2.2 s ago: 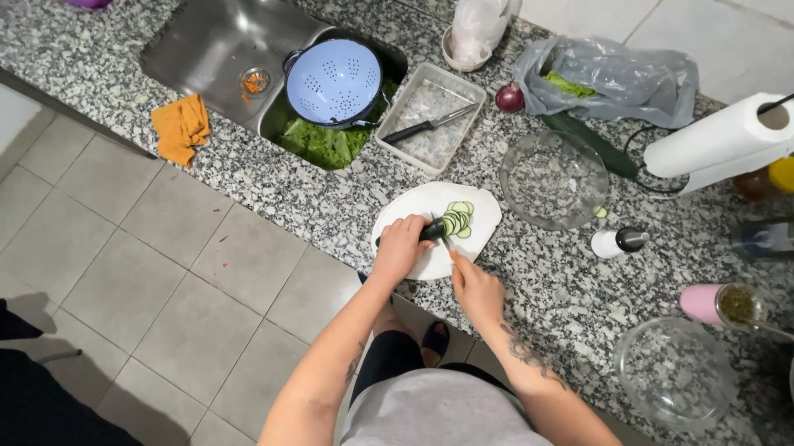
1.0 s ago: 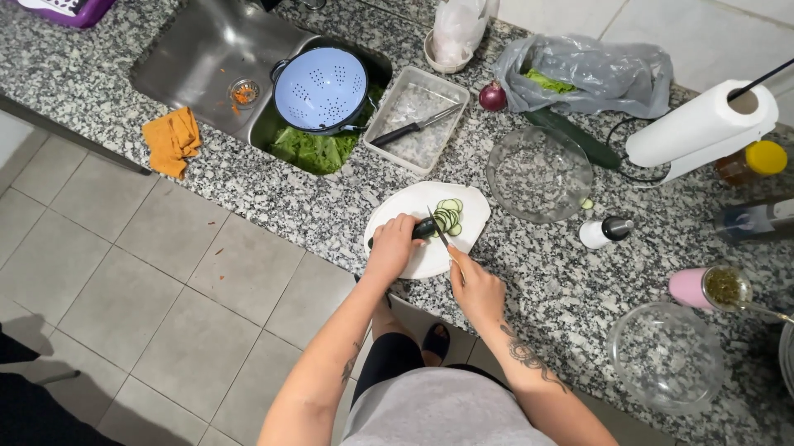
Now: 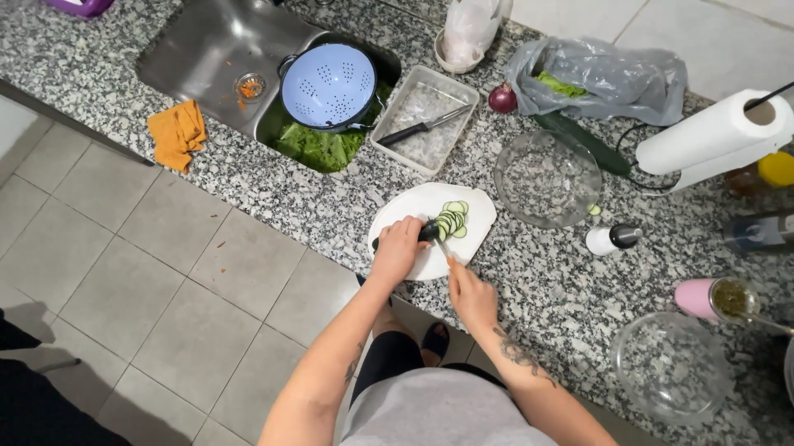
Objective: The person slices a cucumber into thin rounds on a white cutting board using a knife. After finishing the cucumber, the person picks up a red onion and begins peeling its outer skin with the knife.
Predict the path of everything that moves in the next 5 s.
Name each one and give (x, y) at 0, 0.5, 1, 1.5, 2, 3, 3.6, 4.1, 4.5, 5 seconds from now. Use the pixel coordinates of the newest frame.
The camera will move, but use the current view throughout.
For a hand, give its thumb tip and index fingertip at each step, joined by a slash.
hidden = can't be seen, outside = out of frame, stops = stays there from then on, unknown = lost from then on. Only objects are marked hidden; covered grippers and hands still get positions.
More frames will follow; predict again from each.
knife with cream handle: (448, 258) (453, 250) (449, 245) (439, 238) (445, 254) (452, 251) (439, 238) (437, 245) (440, 258) (442, 252)
left hand: (429, 244)/(424, 226) (428, 245)/(432, 219) (428, 245)/(423, 225) (429, 245)/(423, 227) (428, 245)/(427, 224) (415, 247)/(420, 225) stops
right hand: (453, 273)/(449, 260) (461, 267)/(456, 254) (458, 267)/(452, 254) (446, 255)/(441, 243) (451, 274)/(446, 258) (461, 270)/(455, 257) (448, 256)/(440, 244) (445, 262)/(438, 251) (448, 276)/(442, 262) (449, 263)/(443, 251)

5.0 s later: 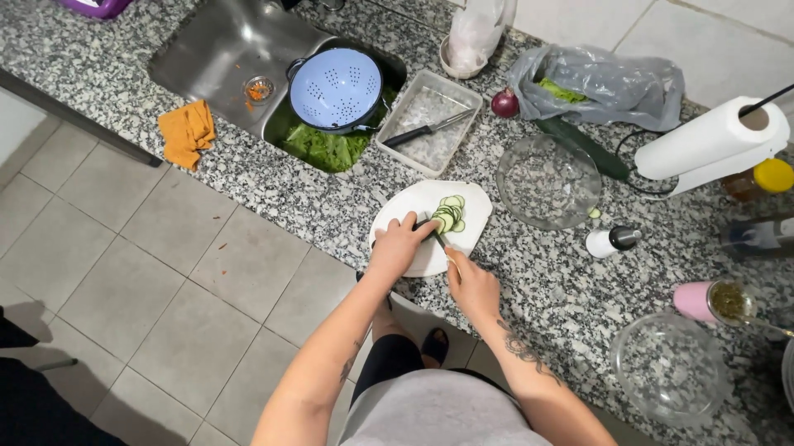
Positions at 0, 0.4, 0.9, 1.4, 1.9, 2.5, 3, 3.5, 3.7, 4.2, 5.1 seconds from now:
knife with cream handle: (445, 251) (448, 244) (445, 245) (433, 231) (444, 261) (437, 239) (447, 250) (437, 236) (437, 241) (436, 249) (449, 244)
left hand: (416, 244)/(434, 224) (416, 246)/(430, 221) (413, 246)/(419, 219) (414, 248)/(417, 227) (414, 246)/(417, 226) (413, 244)/(436, 229) (413, 247)/(414, 225) (414, 249)/(414, 227) (415, 248)/(415, 226) (414, 248)/(414, 228) (414, 246)/(420, 222)
right hand: (452, 263)/(446, 250) (456, 260)/(449, 249) (456, 263)/(449, 250) (442, 246)/(435, 236) (451, 278)/(444, 262) (448, 253)/(443, 241) (457, 268)/(450, 258) (446, 251)/(439, 241) (447, 254)/(440, 244) (443, 264)/(436, 252) (458, 262)/(451, 249)

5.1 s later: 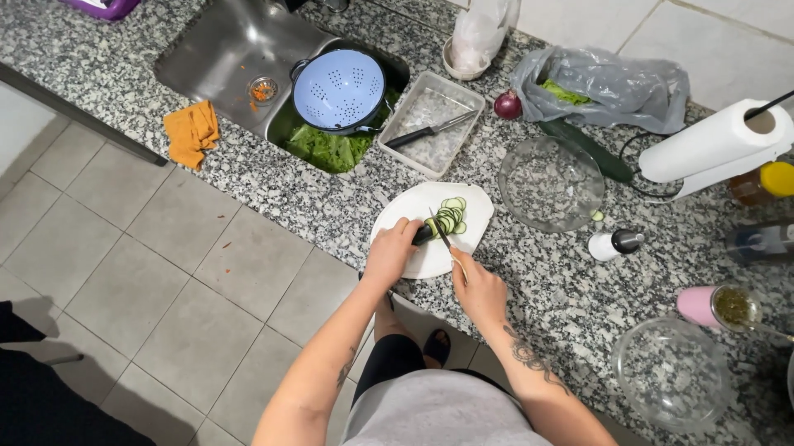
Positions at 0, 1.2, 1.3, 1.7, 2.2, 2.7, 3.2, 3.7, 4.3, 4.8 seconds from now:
knife with cream handle: (449, 247) (529, 282) stops
cut dark green cucumber: (412, 238) (380, 221) (380, 221) (380, 221) (380, 221) (380, 221) (380, 221) (387, 217) (380, 224) (388, 221)
pile of cucumber slices: (449, 217) (452, 224) (452, 224) (451, 225) (457, 221) (558, 166) (549, 168) stops
left hand: (414, 248)/(421, 224) (429, 244)/(455, 206) (432, 242)/(454, 209) (441, 244)/(461, 209) (452, 238)/(466, 208) (559, 177)/(564, 148) (541, 175)/(540, 148) (408, 210)/(404, 193) (386, 234)/(384, 206) (395, 227)/(394, 203)
right hand: (458, 265)/(451, 252) (465, 237)/(472, 223) (463, 236)/(468, 224) (463, 234)/(463, 226) (464, 232)/(465, 213) (573, 172)/(568, 155) (563, 178)/(565, 156) (551, 248)/(553, 240) (537, 283)/(544, 282) (549, 284)/(548, 284)

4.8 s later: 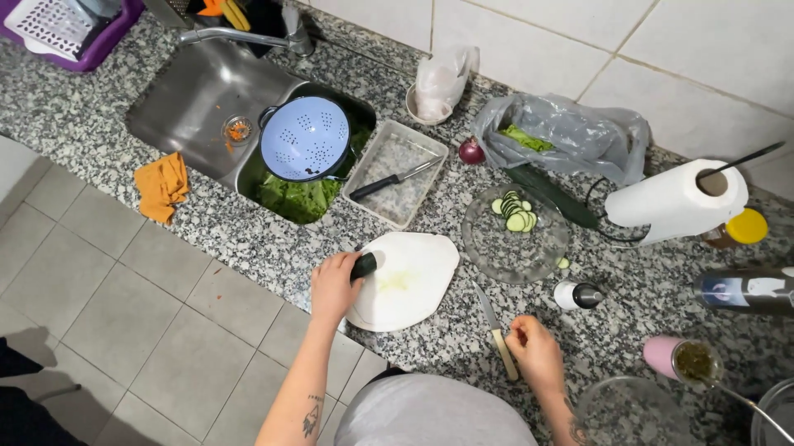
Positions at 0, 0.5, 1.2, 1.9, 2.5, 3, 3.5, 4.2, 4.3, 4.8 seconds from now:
knife with cream handle: (495, 328) (497, 324) (503, 323) (525, 325) (550, 351) (565, 357) (526, 352) (476, 345) (466, 340) (427, 326)
cut dark green cucumber: (355, 270) (413, 228) (459, 205) stops
whole red onion: (471, 151) (471, 151) (474, 150) (463, 174) (439, 251) (423, 255) (411, 258) (383, 276) (374, 280) (350, 289)
left hand: (360, 280)/(359, 255) (427, 237)/(412, 204) (479, 164)/(465, 141) (476, 193)/(459, 156) (453, 266)/(435, 231) unknown
right hand: (513, 336)/(513, 335) (498, 338)/(508, 331) (502, 338)/(510, 337) (523, 331)/(532, 335) (551, 360)/(559, 368) (562, 361)/(564, 365) (562, 347)/(556, 342) (485, 360)/(483, 348) (478, 356)/(475, 344) (434, 339)/(436, 323)

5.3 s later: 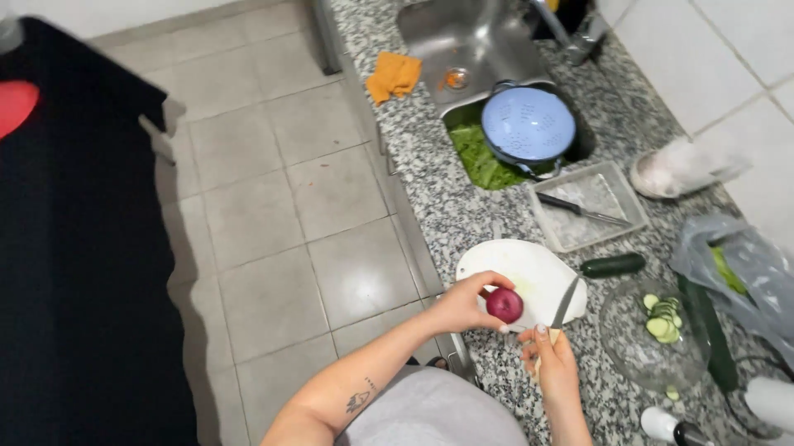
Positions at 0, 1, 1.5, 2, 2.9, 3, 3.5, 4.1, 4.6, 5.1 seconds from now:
knife with cream handle: (556, 326) (330, 294) (304, 306) (280, 318) outside outside outside (584, 390) (623, 421) outside
whole red onion: (504, 305) (309, 320) (280, 334) (255, 346) outside outside (470, 415) (551, 360) (586, 387) (626, 434)
peeled red onion piece: hidden outside outside outside (43, 335) (94, 351) (382, 235) (614, 131) (641, 263) (645, 372)
left hand: (506, 330)/(512, 289) (107, 367)/(100, 352) outside outside (222, 303)/(227, 270) (263, 314)/(266, 279) (420, 269)/(438, 228) (530, 179)/(532, 211) (567, 291)/(572, 281) (569, 377)/(615, 366)
right hand: (539, 325)/(532, 331) (311, 323)/(328, 317) unknown

